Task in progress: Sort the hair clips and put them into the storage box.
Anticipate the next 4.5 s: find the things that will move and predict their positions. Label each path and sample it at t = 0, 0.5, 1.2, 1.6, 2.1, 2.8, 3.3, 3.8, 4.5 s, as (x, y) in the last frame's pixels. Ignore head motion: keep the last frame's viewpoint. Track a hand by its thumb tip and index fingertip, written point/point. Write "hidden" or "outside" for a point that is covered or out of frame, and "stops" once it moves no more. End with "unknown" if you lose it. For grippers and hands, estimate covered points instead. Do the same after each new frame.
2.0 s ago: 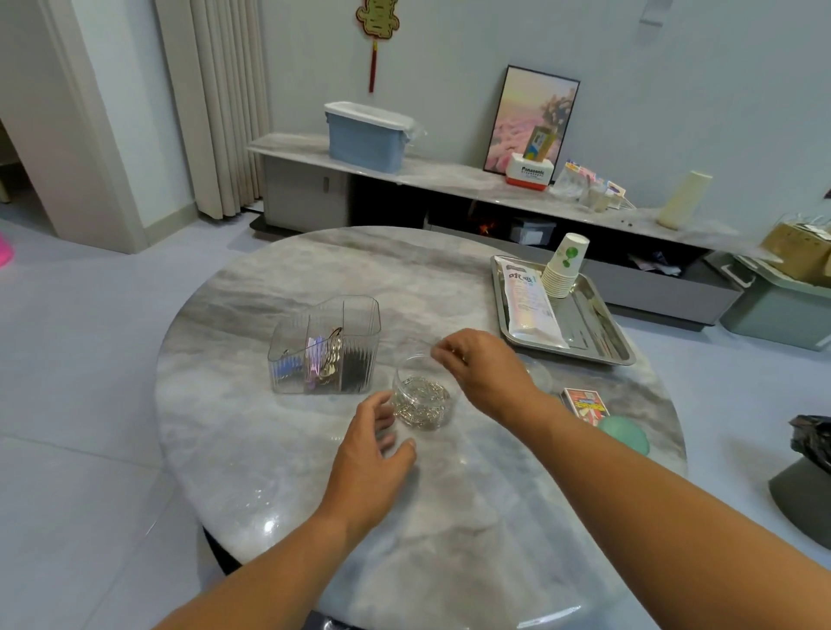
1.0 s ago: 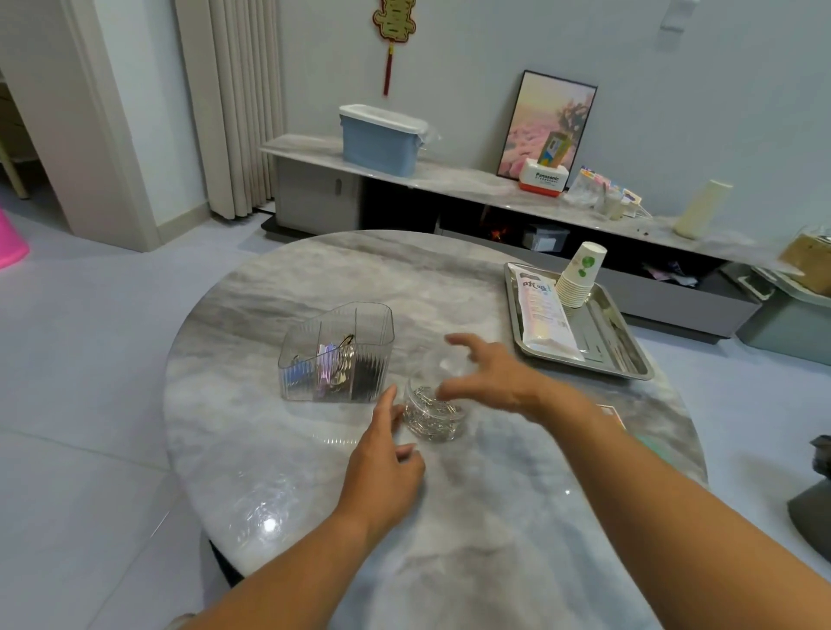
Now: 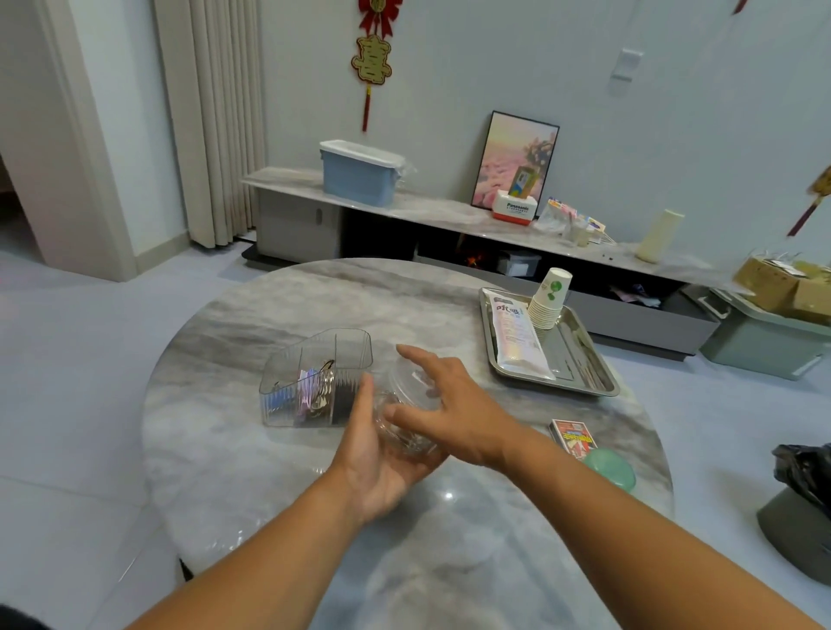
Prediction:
clear round jar of small metal clips: (405, 422) (437, 430) (457, 427) (461, 444) (445, 453) (459, 455) (444, 377) (443, 353) (463, 398)
clear round lid: (413, 386) (445, 414) (468, 412) (470, 419) (453, 429) (465, 433) (449, 361) (447, 337) (469, 376)
green translucent cup: (608, 472) (608, 472) (608, 472) (608, 472) (608, 472) (500, 392) (463, 318) (463, 292) (487, 336)
metal tray: (549, 343) (549, 343) (549, 343) (549, 343) (549, 343) (549, 343) (549, 341) (509, 348) (486, 412)
stack of paper cups: (551, 297) (551, 297) (551, 297) (551, 297) (551, 297) (551, 297) (549, 296) (508, 295) (512, 341)
white packet of straws: (515, 335) (515, 335) (515, 335) (515, 335) (515, 335) (515, 335) (515, 332) (481, 341) (436, 415)
left hand: (371, 374)/(427, 389) (419, 375)/(444, 371) (445, 377)/(452, 374) (471, 387)/(472, 413) (437, 406)/(444, 424) (459, 423)/(466, 437) (436, 349)/(438, 360) (436, 325)/(440, 333) (456, 364)/(456, 376)
right hand: (386, 407)/(399, 343) (435, 371)/(439, 346) (483, 372)/(472, 362) (485, 376)/(468, 390) (548, 438)/(567, 408) (460, 415)/(479, 339) (529, 394)/(514, 372) (452, 388)/(446, 394) (484, 436)/(471, 443)

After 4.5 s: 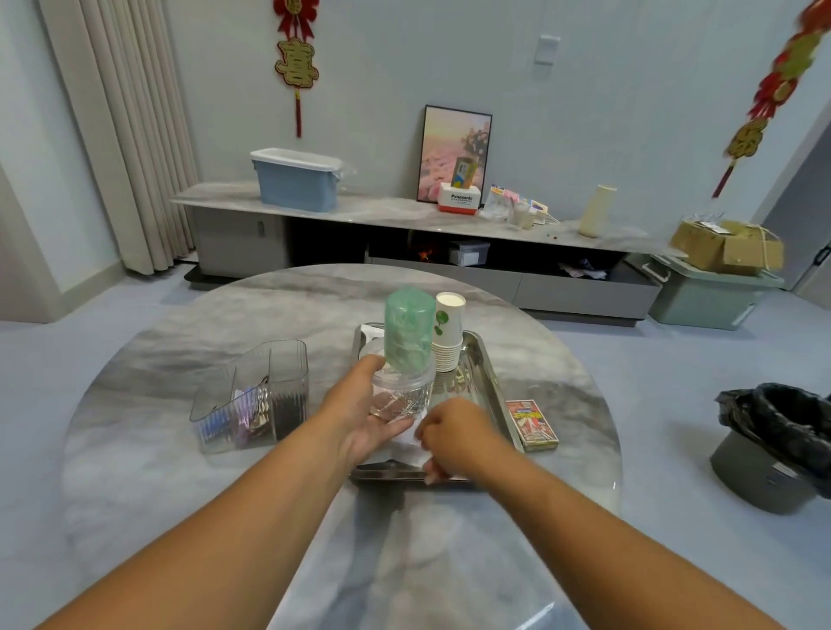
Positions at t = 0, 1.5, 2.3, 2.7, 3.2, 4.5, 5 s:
clear round jar of small metal clips: (400, 395) (464, 373) (452, 374) (448, 373) (447, 362) stops
clear round lid: (403, 373) (459, 369) (449, 369) (446, 370) (445, 361) stops
green translucent cup: (409, 330) (461, 334) (458, 333) stops
red card box: (531, 423) (531, 419) (480, 340) (478, 351) hidden hidden hidden
clear ribbed storage box with hair clips: (252, 396) (252, 396) (252, 396) (252, 396) (252, 396) (378, 366) (470, 411)
stack of paper cups: (448, 331) (434, 313) stops
white packet of straws: (383, 416) (391, 383) stops
left hand: (391, 362)/(393, 375) (486, 386)/(436, 320) (452, 399)/(422, 336) (449, 394)/(419, 336) (429, 407)/(401, 334) (404, 345)/(337, 304) (452, 394)/(467, 362)
right hand: (429, 430)/(418, 439) (513, 424)/(528, 396) (481, 326)/(475, 344) (469, 346)/(472, 352) (492, 366)/(484, 371) (391, 327)/(389, 349) (484, 358)/(467, 393)

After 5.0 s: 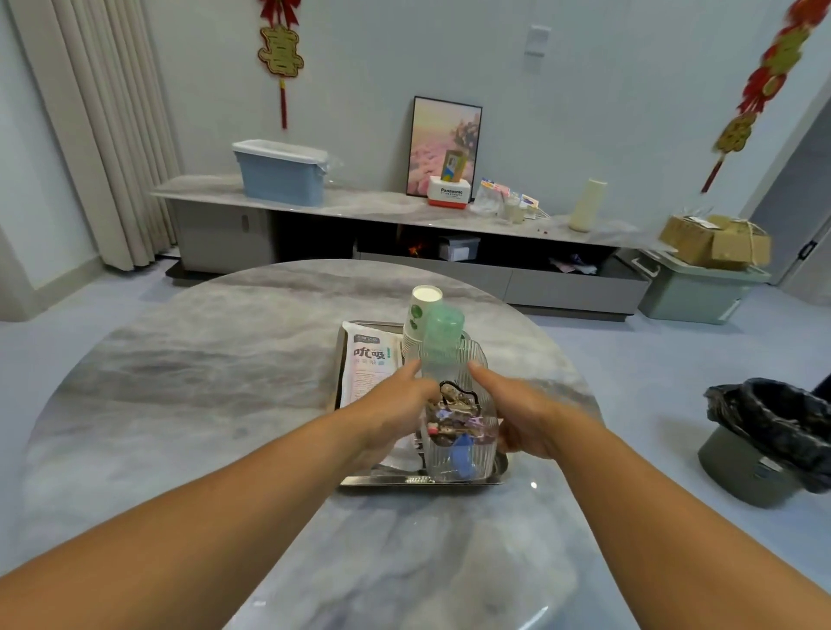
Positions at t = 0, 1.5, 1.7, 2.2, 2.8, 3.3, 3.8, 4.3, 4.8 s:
green translucent cup: (443, 331) (443, 331) (443, 331) (443, 331) (443, 331) (443, 331) (436, 323) (411, 294) (403, 293)
metal tray: (415, 408) (415, 408) (415, 408) (415, 408) (415, 408) (415, 408) (398, 402) (381, 370) (380, 371)
clear ribbed storage box with hair clips: (457, 413) (456, 410) (457, 414) (457, 414) (457, 414) (457, 414) (431, 412) (415, 375) (417, 372)
stack of paper cups: (421, 320) (421, 320) (421, 320) (417, 305) (425, 310) (425, 310) (429, 308) (409, 286) (401, 287)
white packet of straws: (373, 383) (373, 383) (377, 391) (378, 395) (378, 395) (378, 395) (361, 387) (348, 356) (345, 351)
left hand: (437, 397)/(453, 363) (458, 430)/(423, 376) (407, 367)/(398, 340) (414, 331)/(403, 279) (387, 328)/(386, 283) (394, 422)/(384, 363) (336, 469)/(326, 464) (325, 433)/(318, 425) (336, 303)/(344, 296)
right hand: (471, 358)/(454, 394) (492, 415)/(485, 426) (484, 355)/(484, 393) (481, 336)/(469, 341) (481, 332)/(472, 332) (504, 378)/(502, 382) (482, 458)/(448, 425) (417, 435)/(425, 378) (416, 267)/(448, 256)

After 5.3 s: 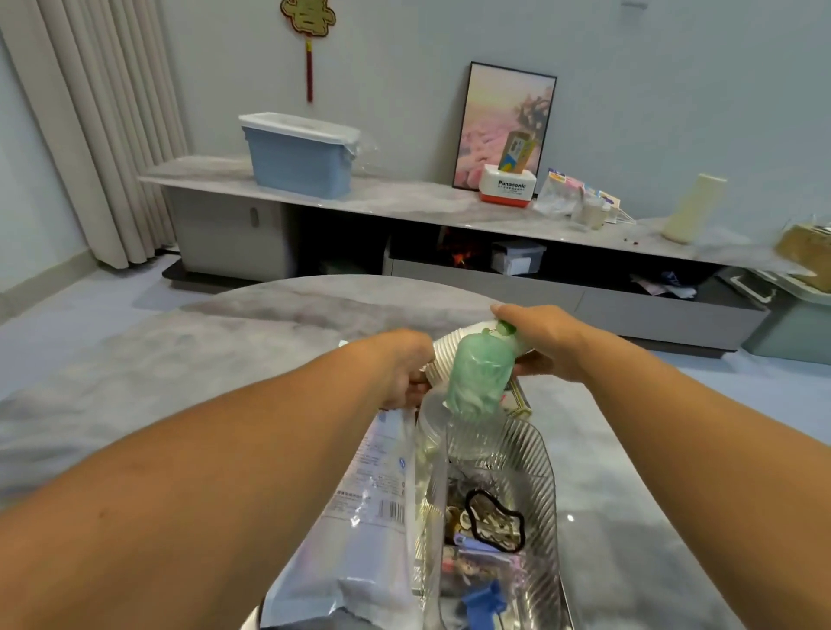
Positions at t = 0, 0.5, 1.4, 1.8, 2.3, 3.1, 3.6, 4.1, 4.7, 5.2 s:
green translucent cup: (479, 373) (479, 373) (479, 373) (479, 373) (479, 373) (479, 373) (456, 366) (426, 295) (401, 262) (396, 258)
metal tray: (418, 509) (418, 509) (418, 509) (418, 509) (418, 509) (421, 511) (424, 477) (398, 375) (374, 328) (371, 323)
red card box: (517, 397) (517, 397) (517, 397) (517, 397) (517, 397) (517, 397) (497, 366) (468, 312) (442, 282) (435, 278)
clear ribbed storage box with hair clips: (493, 526) (493, 526) (493, 526) (493, 526) (493, 526) (493, 526) (479, 495) (440, 382) (409, 333) (405, 328)
stack of paper cups: (467, 347) (463, 321) (446, 339) (446, 339) (446, 339) (446, 339) (439, 322) (414, 265) (391, 239) (386, 236)
white packet of straws: (364, 500) (364, 500) (364, 500) (364, 500) (364, 500) (364, 500) (363, 462) (354, 364) (336, 319) (334, 313)
left hand: (427, 363)/(441, 373) (475, 289)/(489, 276) (422, 283)/(425, 291) (414, 394)/(413, 371) (358, 434)/(368, 407) outside (354, 618)/(344, 587) (336, 455)/(323, 460) (316, 384)/(311, 382) (316, 375)/(310, 375)
right hand: (488, 309)/(493, 333) (466, 336)/(460, 307) (494, 283)/(481, 328) (489, 333)/(489, 375) (525, 369)/(534, 421) outside outside/(522, 612) (454, 484)/(466, 481) (417, 405)/(433, 402) (414, 396)/(430, 392)

